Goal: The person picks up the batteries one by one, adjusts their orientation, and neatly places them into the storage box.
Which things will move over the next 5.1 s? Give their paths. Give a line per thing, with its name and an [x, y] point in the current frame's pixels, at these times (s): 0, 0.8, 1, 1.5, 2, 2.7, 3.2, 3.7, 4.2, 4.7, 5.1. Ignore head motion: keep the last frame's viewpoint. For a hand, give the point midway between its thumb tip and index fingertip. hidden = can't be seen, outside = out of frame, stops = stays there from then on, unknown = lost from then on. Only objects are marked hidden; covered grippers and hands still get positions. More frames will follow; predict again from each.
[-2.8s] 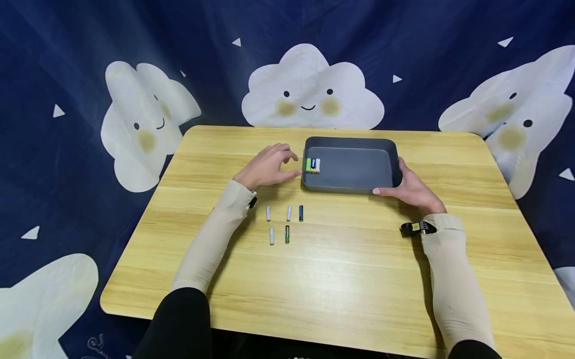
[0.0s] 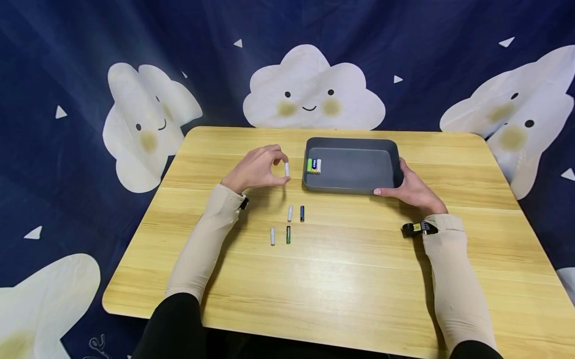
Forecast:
small white battery: [287, 170] [303, 156] [307, 154] [316, 155] [319, 160] [323, 165] stops
left hand: [286, 172] [302, 157] [306, 156] [316, 156] [319, 162] [322, 167] [322, 169] [321, 169] [321, 164] [303, 171] [291, 186]

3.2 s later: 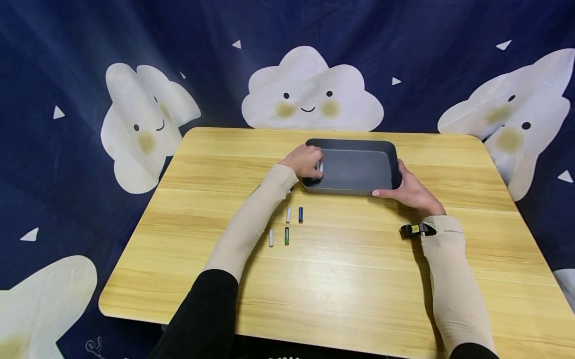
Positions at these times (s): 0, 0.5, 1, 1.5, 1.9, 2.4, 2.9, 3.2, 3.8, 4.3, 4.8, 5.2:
small white battery: [288, 214] [288, 214] [288, 214] [288, 214] [288, 214] [288, 214] [288, 214] [289, 214] [286, 207] [287, 195] [294, 180] [300, 167]
left hand: [321, 170] [319, 170] [319, 165] [302, 173] [289, 187] [286, 208] [287, 216] [287, 217] [284, 210] [286, 197] [292, 181] [299, 169]

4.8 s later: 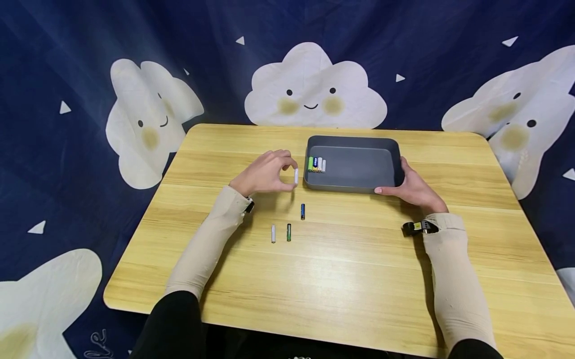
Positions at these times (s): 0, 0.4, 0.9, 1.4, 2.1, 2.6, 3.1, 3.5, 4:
small white battery: [296, 177] [303, 164] [313, 155] [320, 156] [326, 162] stops
left hand: [294, 178] [301, 166] [311, 157] [319, 158] [325, 164] [325, 165] [326, 167] [326, 167] [322, 161]

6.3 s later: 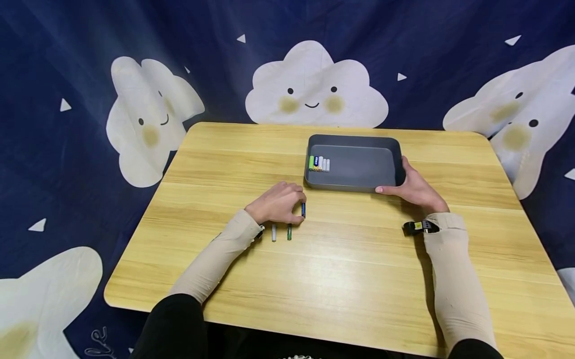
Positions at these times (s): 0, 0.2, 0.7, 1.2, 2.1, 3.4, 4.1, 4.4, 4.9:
dark blue battery: [304, 209] [304, 209] [302, 208] [304, 196] [315, 168] [330, 159] [331, 163] stops
left hand: [302, 213] [302, 213] [302, 210] [303, 197] [313, 169] [329, 161] [332, 164] stops

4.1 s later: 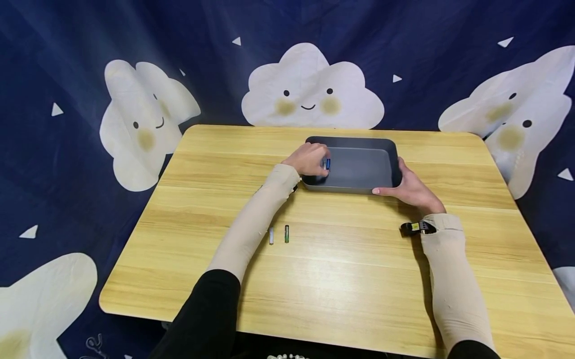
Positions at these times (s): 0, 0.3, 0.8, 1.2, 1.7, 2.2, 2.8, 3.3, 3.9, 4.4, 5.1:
dark green battery: [287, 233] [287, 233] [287, 233] [287, 233] [287, 233] [287, 233] [287, 233] [287, 233] [287, 233] [286, 231] [291, 209]
left hand: [328, 165] [328, 166] [328, 167] [328, 167] [325, 162] [304, 168] [288, 202] [286, 227] [285, 237] [285, 234] [289, 211]

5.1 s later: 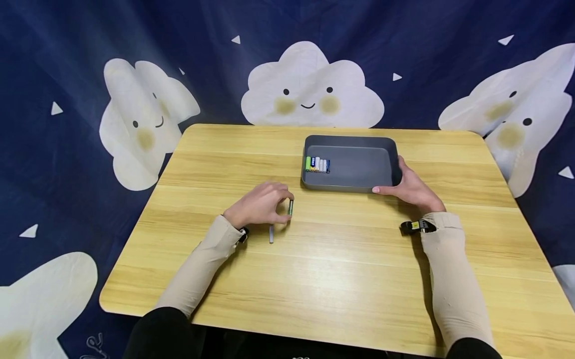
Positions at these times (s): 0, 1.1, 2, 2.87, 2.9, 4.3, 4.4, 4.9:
dark green battery: [291, 207] [313, 163] [326, 155] [332, 162] [332, 162] [333, 167] stops
left hand: [290, 210] [311, 165] [327, 156] [332, 163] [332, 163] [325, 161] [319, 161] [289, 179]

